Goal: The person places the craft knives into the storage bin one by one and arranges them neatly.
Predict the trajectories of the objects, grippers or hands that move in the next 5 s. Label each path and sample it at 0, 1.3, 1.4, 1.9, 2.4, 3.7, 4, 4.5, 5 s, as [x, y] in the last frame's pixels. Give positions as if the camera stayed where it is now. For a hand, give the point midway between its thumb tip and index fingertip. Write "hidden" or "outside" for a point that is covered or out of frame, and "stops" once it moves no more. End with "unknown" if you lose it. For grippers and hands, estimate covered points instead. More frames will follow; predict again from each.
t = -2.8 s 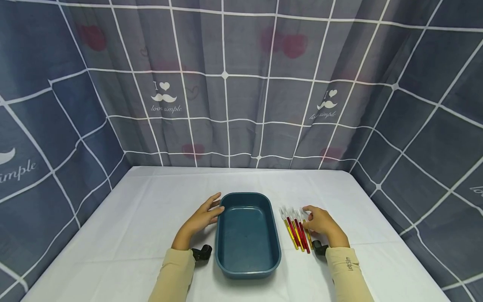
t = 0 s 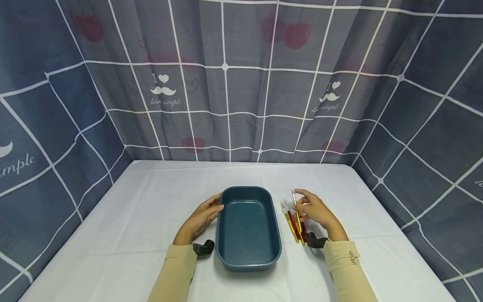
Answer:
gold craft knife: [297, 210] [280, 210] [278, 210] [271, 209] [260, 207] [236, 213] [233, 217] [229, 220] [227, 224]
right hand: [293, 200] [277, 199] [275, 199] [267, 198] [257, 196] [232, 205] [229, 209] [225, 212] [223, 216]

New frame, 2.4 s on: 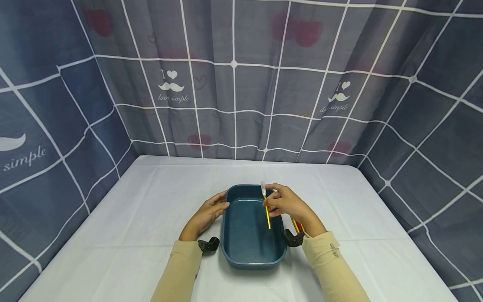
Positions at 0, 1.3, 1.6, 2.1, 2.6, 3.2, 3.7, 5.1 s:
gold craft knife: [266, 206] [242, 212] [239, 215] [234, 218] [232, 221] stops
right hand: [263, 195] [238, 203] [234, 207] [231, 210] [228, 214] [229, 214] [229, 214] [235, 200]

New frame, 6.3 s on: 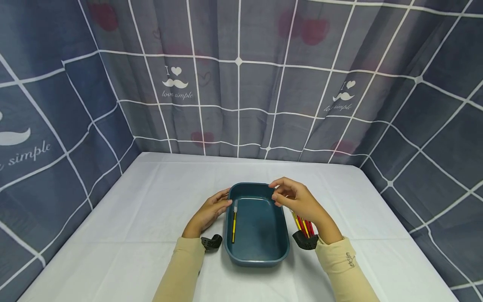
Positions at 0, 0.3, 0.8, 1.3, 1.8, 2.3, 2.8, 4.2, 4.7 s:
red craft knife: [310, 225] [310, 225] [310, 225] [310, 225] [310, 225] [310, 225] [310, 225] [314, 220] [314, 213]
right hand: [270, 195] [281, 192] [298, 183] [311, 185] [310, 191] [309, 202] [308, 210] [310, 212] [310, 201]

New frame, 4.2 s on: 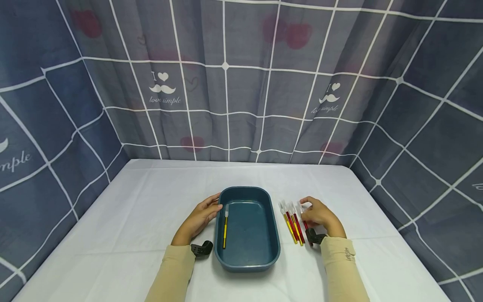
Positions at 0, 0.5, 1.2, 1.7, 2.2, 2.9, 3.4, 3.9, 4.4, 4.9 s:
red craft knife: [305, 221] [304, 214] [298, 208] [296, 204] [292, 203] [282, 202] [265, 207] [254, 210] [241, 213] [235, 216]
right hand: [301, 213] [301, 202] [296, 192] [294, 188] [289, 189] [279, 186] [261, 190] [248, 193] [238, 198] [233, 202]

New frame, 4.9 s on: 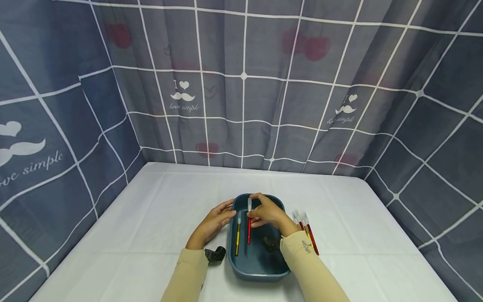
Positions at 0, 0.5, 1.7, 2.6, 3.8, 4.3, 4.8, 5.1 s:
red craft knife: [249, 221] [246, 226] [242, 233] stops
right hand: [246, 207] [243, 213] [240, 220] [243, 217] [262, 209] [275, 208] [288, 209] [293, 210]

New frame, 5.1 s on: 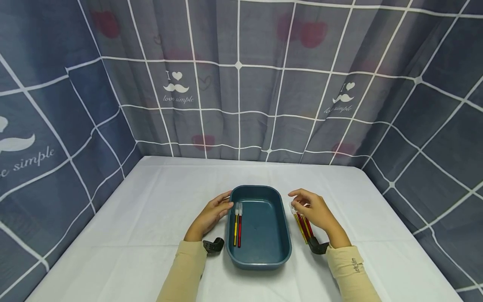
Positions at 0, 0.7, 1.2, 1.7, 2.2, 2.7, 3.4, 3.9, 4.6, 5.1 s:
red craft knife: [308, 224] [308, 224] [308, 224] [308, 224] [310, 224] [312, 219] [310, 214] [307, 208] [300, 207] [295, 207]
right hand: [289, 201] [301, 206] [305, 211] [305, 216] [307, 216] [309, 210] [306, 201] [303, 197] [296, 194] [291, 194]

